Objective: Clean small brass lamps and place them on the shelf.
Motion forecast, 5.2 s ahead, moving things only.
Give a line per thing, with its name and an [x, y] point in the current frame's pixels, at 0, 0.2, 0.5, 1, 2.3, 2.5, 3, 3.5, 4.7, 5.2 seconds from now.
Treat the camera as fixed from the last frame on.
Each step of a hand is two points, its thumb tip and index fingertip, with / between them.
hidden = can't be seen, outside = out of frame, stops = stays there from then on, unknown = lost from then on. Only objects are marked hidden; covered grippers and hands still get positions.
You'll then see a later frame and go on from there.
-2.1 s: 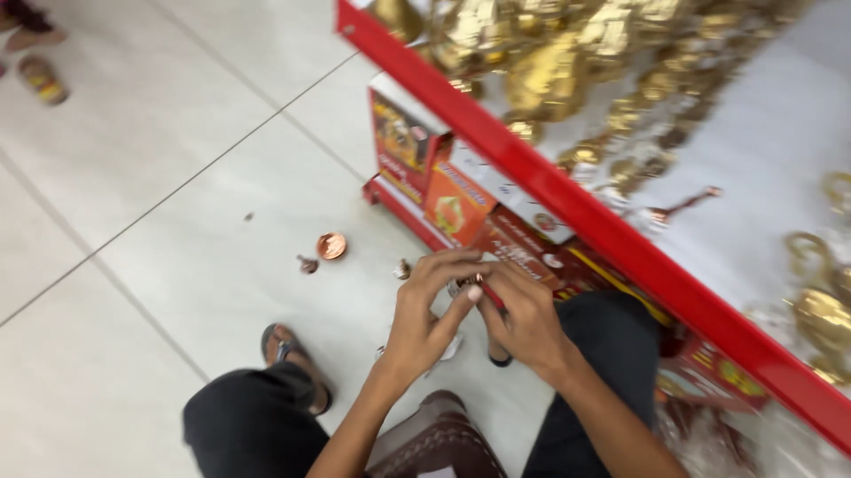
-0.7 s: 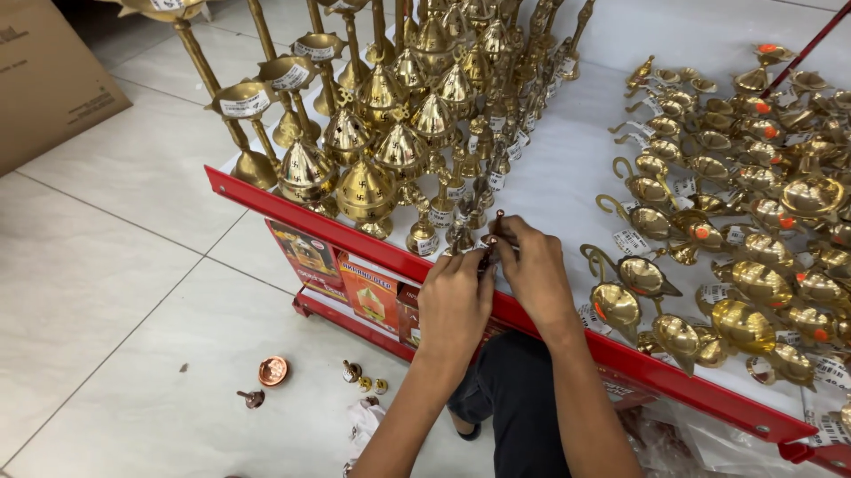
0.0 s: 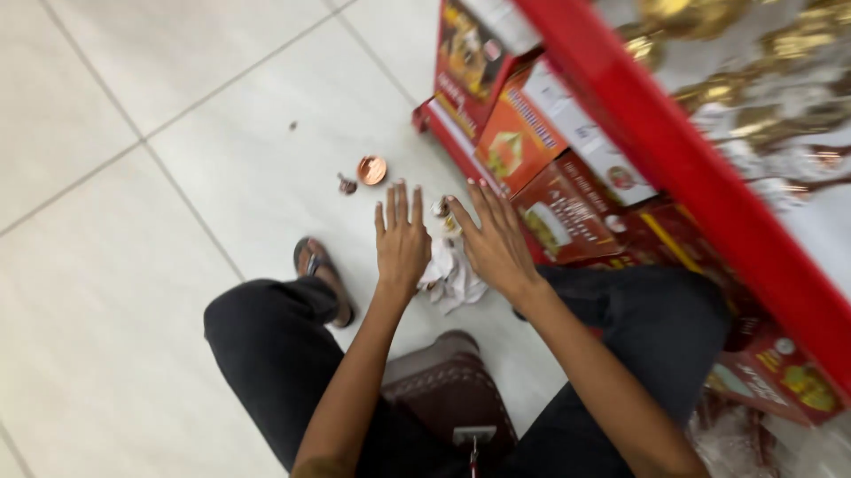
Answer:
white cleaning cloth: [449, 276] [449, 276] [449, 276] [459, 293] [448, 302] [452, 287] [447, 255] [485, 254] [507, 235] [478, 257]
small copper bell with handle: hidden hidden hidden [426, 250] [425, 240] [429, 250] [449, 257] [475, 265] [467, 257] [455, 238]
left hand: [423, 227]/[419, 185] [400, 273]/[392, 251] [433, 298]/[433, 281] [444, 302]/[437, 271] [425, 238]/[424, 236] [420, 229]/[420, 227] [444, 251]/[450, 247] [441, 232]/[460, 246] [461, 239]/[485, 230] [433, 226]/[449, 219]
right hand: [467, 234]/[452, 196] [451, 260]/[430, 228] [452, 281]/[430, 261] [449, 282]/[451, 288] [454, 281]/[461, 275] [462, 257]/[469, 259] [454, 290]/[454, 256] [482, 232]/[469, 237] [528, 207]/[512, 199] [473, 245]/[473, 225]

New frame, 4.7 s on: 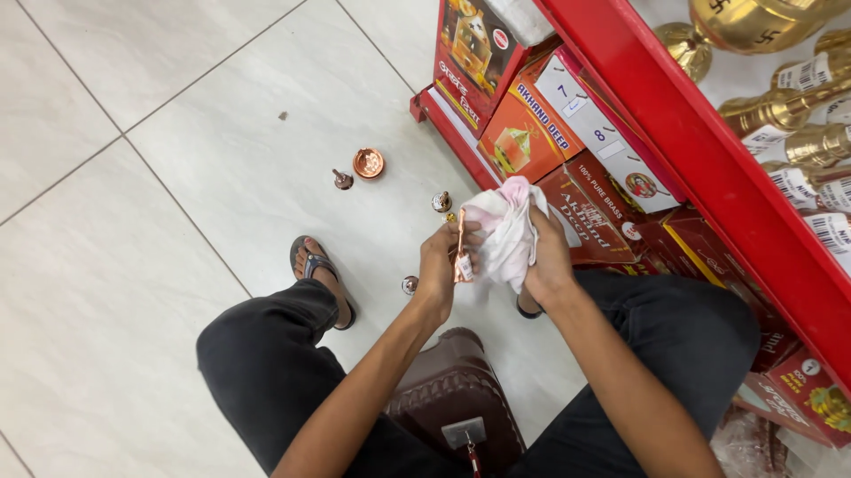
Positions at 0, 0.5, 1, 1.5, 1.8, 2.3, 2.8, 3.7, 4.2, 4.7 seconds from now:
white cleaning cloth: [505, 232] [475, 256] [461, 232] [468, 310] [474, 280] [478, 234] [467, 277] [465, 290] [474, 270] [476, 263]
small copper bell with handle: [463, 256] [450, 236] [434, 229] [448, 241] [452, 239] [443, 225] [455, 229] [448, 254] [458, 241] [463, 235]
left hand: [457, 237]/[481, 227] [426, 223]/[443, 216] [416, 221]/[435, 217] [431, 218]/[442, 220] [439, 214]/[447, 220] [450, 217]/[455, 226] [462, 221]/[464, 226] [446, 228]/[464, 216] [442, 220]/[463, 230] [442, 212]/[458, 219]
right hand: [528, 203]/[510, 194] [469, 244]/[469, 222] [458, 269]/[443, 236] [459, 287]/[454, 267] [460, 266]/[455, 255] [460, 283]/[454, 236] [463, 274]/[460, 236] [456, 292]/[450, 256] [462, 277]/[464, 246] [465, 269]/[471, 240]

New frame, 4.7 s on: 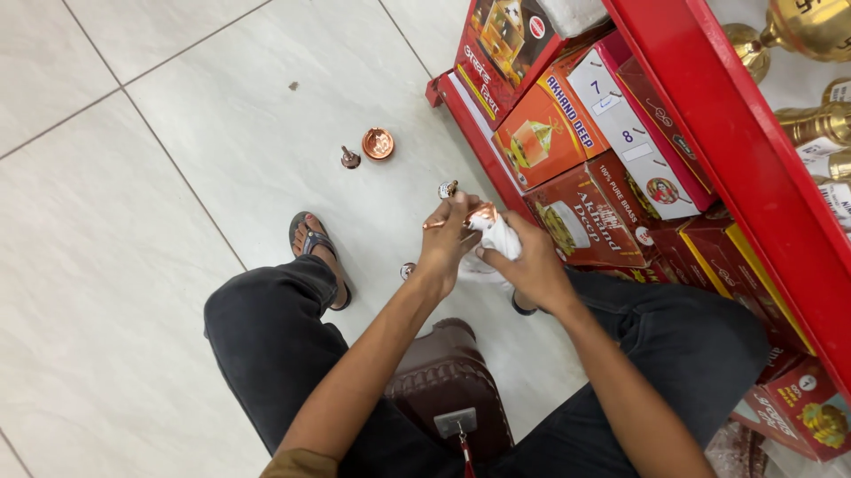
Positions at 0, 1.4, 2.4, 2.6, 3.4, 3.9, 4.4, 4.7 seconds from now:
white cleaning cloth: [492, 248] [442, 228] [442, 228] [442, 228] [442, 228] [442, 228] [440, 217] [465, 228]
small copper bell with handle: [476, 219] outside outside outside outside stops
left hand: [461, 193]/[476, 201] outside outside outside [463, 198]/[485, 148] [428, 274]/[431, 235] [401, 264]/[407, 240] [410, 255]/[423, 235]
right hand: [481, 253]/[489, 224] outside outside outside [505, 208]/[498, 170] [456, 258]/[444, 217] [461, 235]/[451, 219] [488, 220]/[488, 205]

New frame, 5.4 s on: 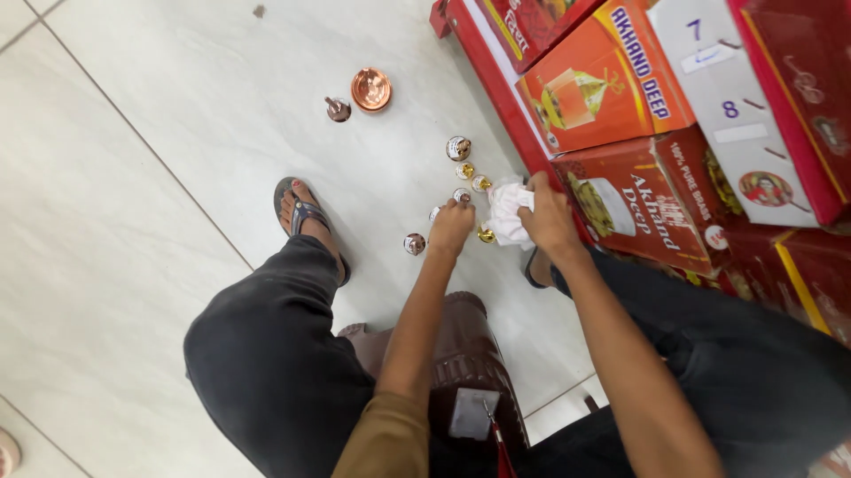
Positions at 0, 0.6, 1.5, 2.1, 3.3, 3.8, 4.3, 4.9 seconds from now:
white cleaning cloth: [509, 212] [498, 212] [538, 203] [587, 178] [498, 202] [569, 198] [510, 241] [541, 232]
small dark copper bell with handle: [461, 215] hidden hidden [544, 234] hidden [472, 187] [466, 171] [474, 164]
left hand: [462, 219]/[466, 215] [515, 183]/[535, 164] [548, 219]/[511, 173] [541, 217]/[548, 203] [486, 169]/[496, 148] [433, 144]/[465, 142] [475, 151]/[488, 164] [436, 120]/[474, 119]
right hand: [521, 209]/[532, 187] [519, 207]/[526, 170] [561, 212]/[564, 180] [621, 150]/[594, 137] [502, 246]/[511, 190] [566, 212]/[569, 176] [490, 270]/[497, 228] [534, 234]/[517, 188]

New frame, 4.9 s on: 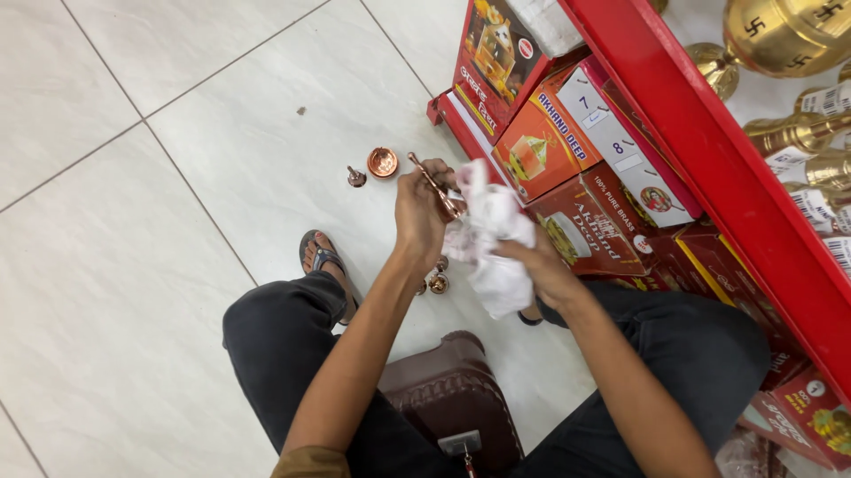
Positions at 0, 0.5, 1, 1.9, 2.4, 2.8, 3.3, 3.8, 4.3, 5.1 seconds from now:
white cleaning cloth: [492, 242] [656, 358] [656, 358] [656, 358] [656, 358] [656, 358] [656, 358] [656, 358] [447, 218] [499, 255]
small dark copper bell with handle: [449, 206] [474, 213] [615, 291] outside outside outside outside hidden hidden hidden
left hand: [415, 169]/[443, 168] [483, 181]/[494, 166] [710, 338]/[714, 311] outside outside outside [522, 220]/[561, 180] [419, 244]/[427, 225] [462, 240]/[464, 224] [451, 226]/[451, 227]
right hand: [492, 250]/[480, 219] [485, 231]/[486, 207] [668, 331]/[683, 295] outside outside outside [554, 222]/[591, 180] [442, 289]/[433, 245] [455, 288]/[445, 274] [495, 221]/[491, 225]

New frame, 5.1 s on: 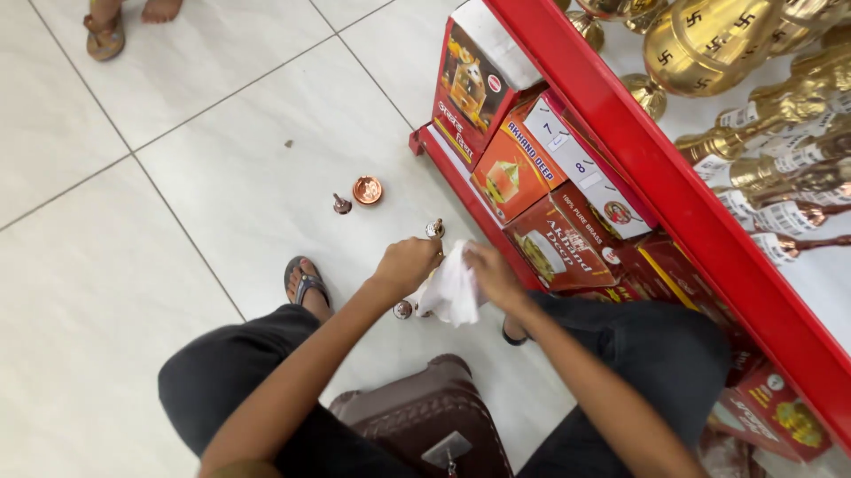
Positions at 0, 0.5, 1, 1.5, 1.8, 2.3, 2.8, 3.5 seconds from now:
white cleaning cloth: [452, 285] [453, 307] [476, 283] [464, 314] [488, 304] [493, 297] [504, 296] [494, 297]
small brass bell with handle: hidden hidden [463, 313] [461, 289] [481, 321] [477, 292] [475, 318] [470, 315]
left hand: [427, 260]/[427, 261] [421, 259]/[440, 271] [441, 270]/[451, 285] [445, 262]/[477, 268] [460, 278]/[475, 263] [474, 294]/[470, 271] [476, 300]/[488, 284] [470, 295]/[485, 290]
right hand: [469, 254]/[466, 258] [447, 320]/[451, 280] [473, 289]/[479, 270] [468, 319]/[464, 306] [480, 297]/[477, 297] [490, 285]/[506, 261] [505, 272]/[500, 270] [490, 277]/[492, 267]

